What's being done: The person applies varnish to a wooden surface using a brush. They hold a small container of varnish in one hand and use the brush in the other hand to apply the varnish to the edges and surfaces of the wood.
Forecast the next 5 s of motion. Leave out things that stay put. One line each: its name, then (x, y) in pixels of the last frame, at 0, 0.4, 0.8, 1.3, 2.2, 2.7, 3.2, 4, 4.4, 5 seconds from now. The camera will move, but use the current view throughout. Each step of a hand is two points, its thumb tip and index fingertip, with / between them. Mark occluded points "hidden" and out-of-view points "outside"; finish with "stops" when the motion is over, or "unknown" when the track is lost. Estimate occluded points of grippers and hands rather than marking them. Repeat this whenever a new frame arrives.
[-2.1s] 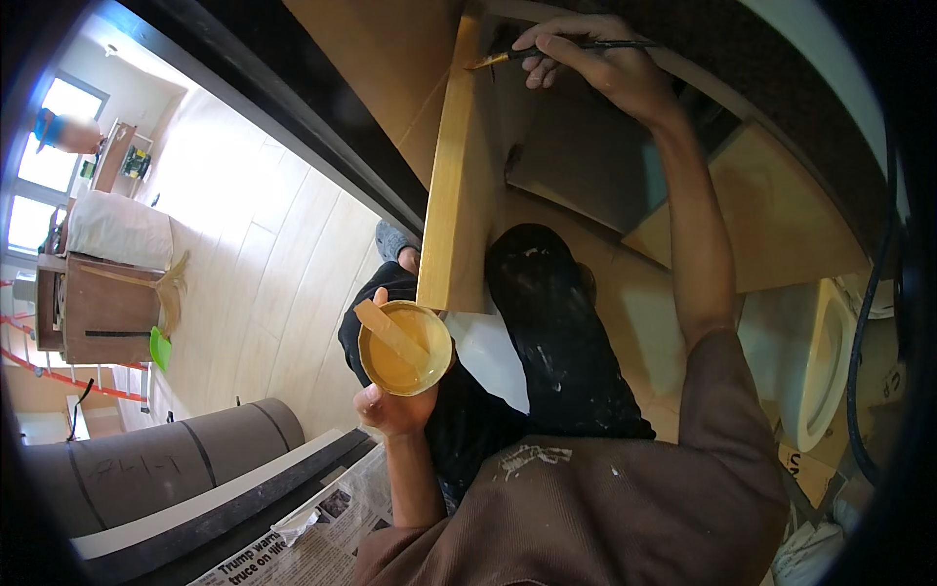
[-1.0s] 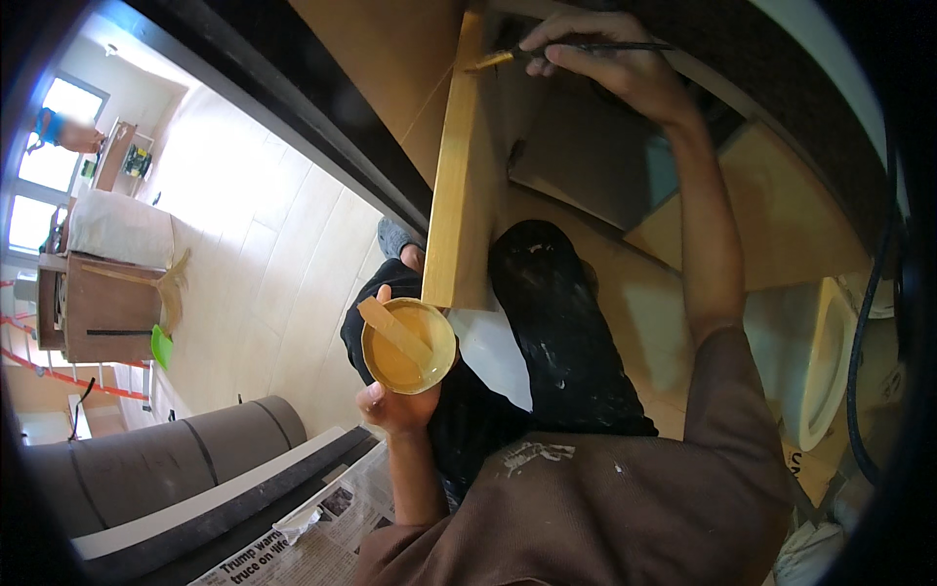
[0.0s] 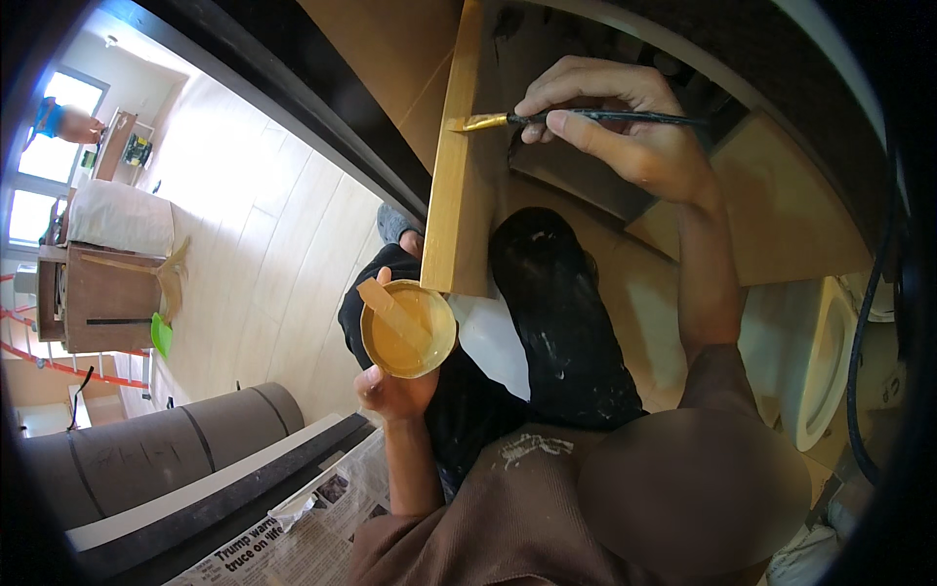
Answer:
small paintbrush with black handle: (577, 114) (581, 115) (578, 138) (588, 122) (592, 146) (592, 174) (589, 178) (585, 151) (575, 116) (572, 129)
right hand: (554, 122)/(529, 115) (559, 115)/(533, 114) (568, 124)/(543, 130) (564, 111)/(542, 116) (566, 130)/(542, 136) (567, 156)/(544, 163) (576, 161)/(547, 167) (557, 139)/(533, 143) (547, 106)/(521, 116) (546, 125)/(520, 123)

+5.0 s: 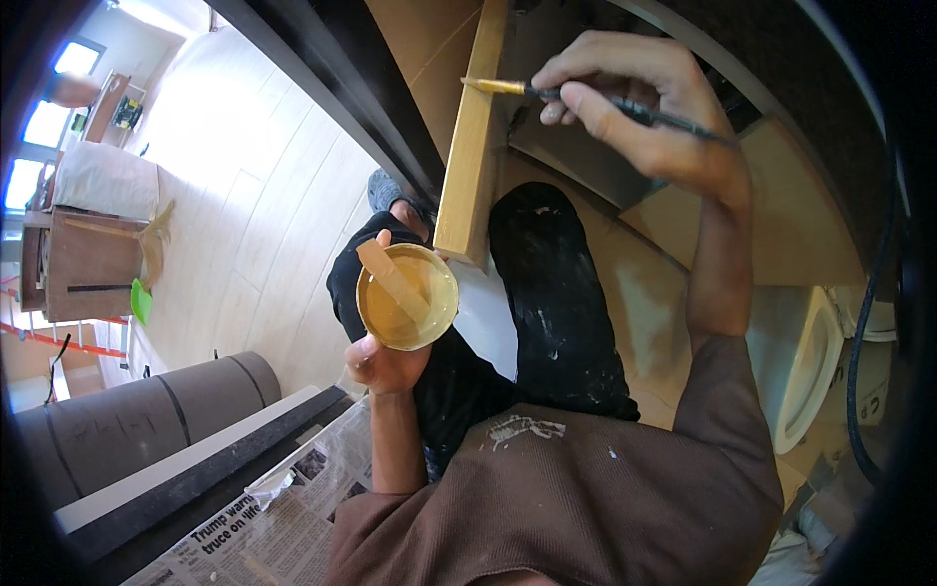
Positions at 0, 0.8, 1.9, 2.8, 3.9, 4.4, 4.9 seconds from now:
small paintbrush with black handle: (600, 101) (600, 107) (611, 27) outside (812, 219) (812, 213) (785, 158)
yellow varnish can with stir stick: (407, 297) (404, 303) (415, 296) (412, 296) (567, 308) (554, 328) (550, 330)
left hand: (372, 341)/(384, 239) (370, 346)/(382, 242) (378, 339)/(390, 242) (377, 344)/(394, 245) (541, 340)/(562, 261) (531, 362)/(555, 272) (533, 364)/(553, 272)
right hand: (574, 93)/(547, 88) (580, 105)/(542, 103) (591, 23)/(570, 14) outside (830, 249)/(821, 209) (833, 234)/(829, 177) (797, 164)/(781, 120)

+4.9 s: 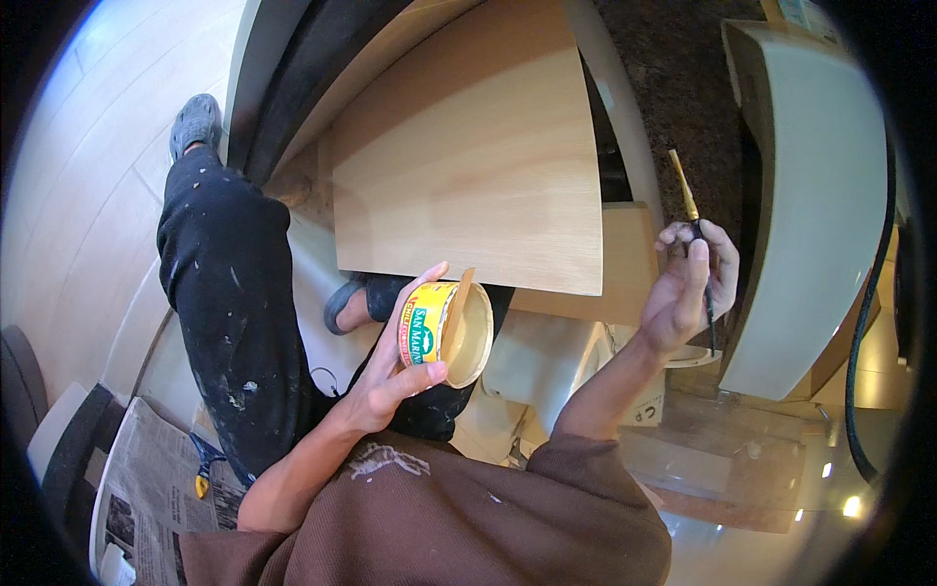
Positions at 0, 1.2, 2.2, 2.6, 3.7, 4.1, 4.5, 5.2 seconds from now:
small paintbrush with black handle: (698, 242) (646, 343) (602, 300) (584, 387) (507, 307) (684, 241) (692, 200) (698, 123)
yellow varnish can with stir stick: (447, 333) (548, 372) (512, 311) (416, 288) (408, 272) (411, 290) (446, 316) (472, 327)
left hand: (444, 369)/(437, 271) (560, 431)/(533, 296) (426, 236)/(519, 220) (338, 211)/(449, 189) (328, 214)/(409, 188) (344, 225)/(432, 207) (395, 241)/(473, 237) (447, 264)/(498, 262)
right hand: (707, 248)/(705, 222) (510, 428)/(638, 358) (487, 384)/(598, 259) (620, 426)/(598, 355) (533, 317)/(508, 266) (717, 243)/(685, 231) (711, 198)/(685, 175) (678, 107)/(656, 106)

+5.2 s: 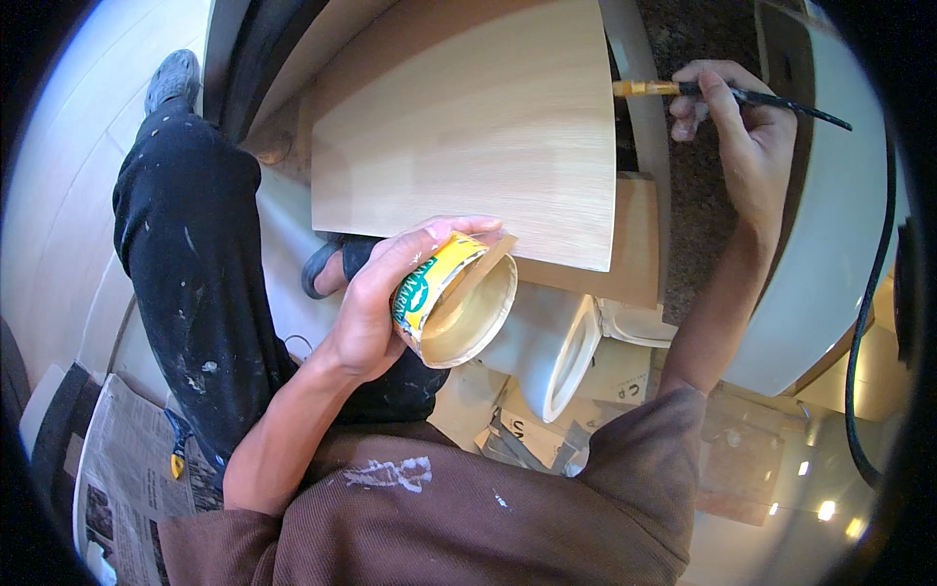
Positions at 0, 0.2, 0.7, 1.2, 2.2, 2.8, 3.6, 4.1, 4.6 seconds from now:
small paintbrush with black handle: (728, 94) (725, 80) (727, 84) (733, 80) (729, 93) (727, 88) (740, 126) (711, 197) (660, 265)
right hand: (706, 73)/(681, 69) (702, 62)/(678, 58) (700, 65)/(674, 62) (697, 62)/(672, 59) (693, 72)/(667, 73) (691, 65)/(667, 71) (722, 102)/(690, 97) (714, 186)/(683, 163) (668, 249)/(664, 229)

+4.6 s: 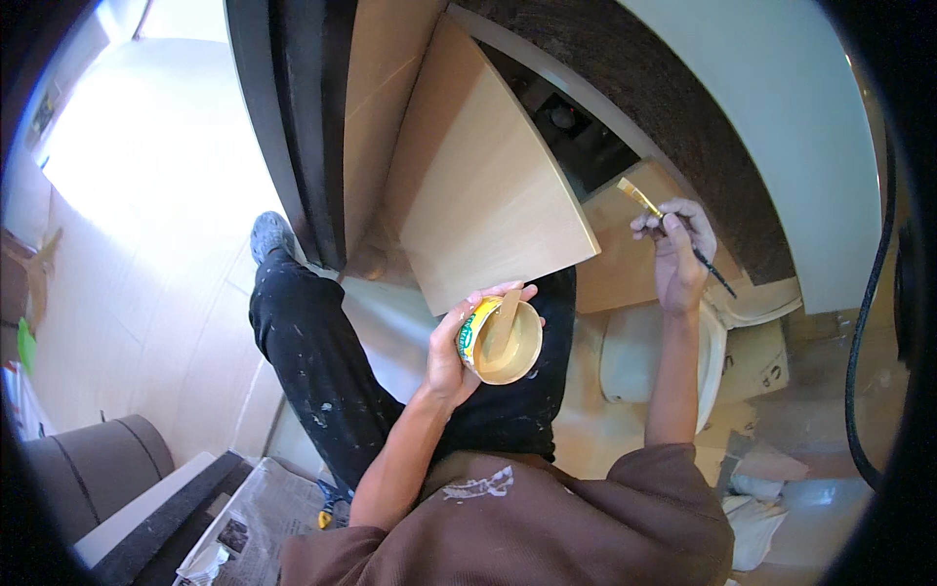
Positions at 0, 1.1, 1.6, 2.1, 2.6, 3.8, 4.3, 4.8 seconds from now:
small paintbrush with black handle: (675, 234) (622, 344) (591, 336) (600, 231) (585, 224) (612, 260) (599, 306) (602, 356)
yellow varnish can with stir stick: (501, 338) (564, 213) (534, 227) (456, 301) (453, 303) (451, 304) (489, 352) (496, 349)
light wooden cabinet door: (476, 183) (497, 157) (519, 153) (517, 160) (510, 167) (509, 218) (494, 262) (494, 262)
left hand: (468, 292)/(519, 281) (534, 183)/(575, 180) (508, 196)/(547, 189) (434, 273)/(470, 255) (429, 274)/(467, 253) (417, 276)/(458, 257) (453, 325)/(489, 310) (459, 322)/(495, 309)
right hand: (674, 217)/(662, 201) (625, 319)/(623, 312) (597, 313)/(598, 303) (599, 205)/(612, 202) (593, 196)/(603, 191) (604, 227)/(622, 230) (578, 267)/(597, 271) (611, 344)/(599, 305)

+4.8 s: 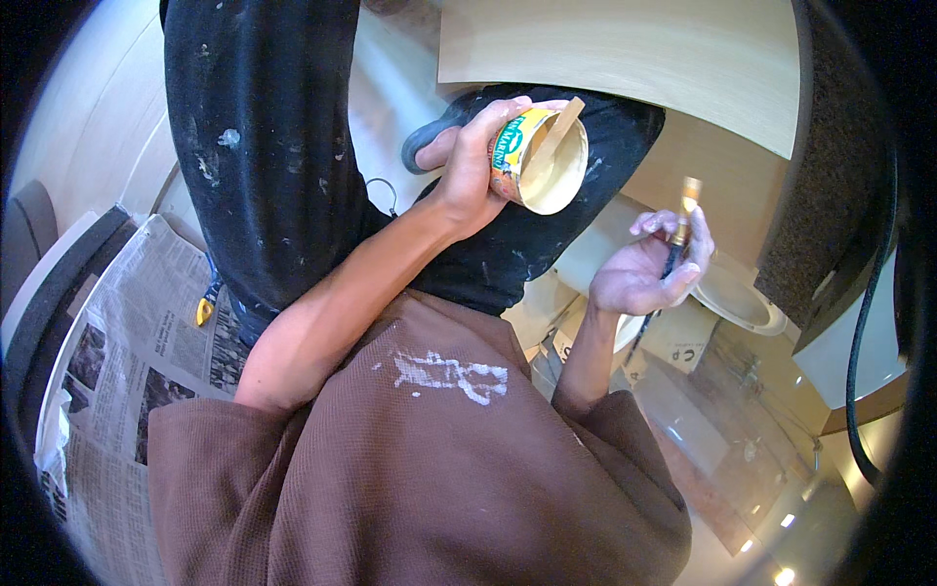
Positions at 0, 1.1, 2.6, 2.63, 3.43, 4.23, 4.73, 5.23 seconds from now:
small paintbrush with black handle: (671, 264) (697, 276) (616, 255) (625, 248) (616, 247) (637, 217) (603, 252) (709, 240)
yellow varnish can with stir stick: (540, 160) (605, 191) (563, 160) (563, 161) (568, 153) (560, 156) (560, 156) (553, 152)
left hand: (517, 95)/(566, 111) (625, 144)/(610, 104) (548, 85)/(595, 84) (549, 85)/(596, 84) (550, 76)/(600, 82) (545, 84)/(594, 89) (541, 81)/(594, 86) (530, 80)/(582, 83)
right hand: (694, 262)/(701, 209) (725, 279)/(720, 238) (583, 223)/(592, 207) (593, 221)/(600, 207) (579, 214)/(590, 199) (655, 213)/(632, 197) (584, 236)/(599, 220) (707, 229)/(730, 200)

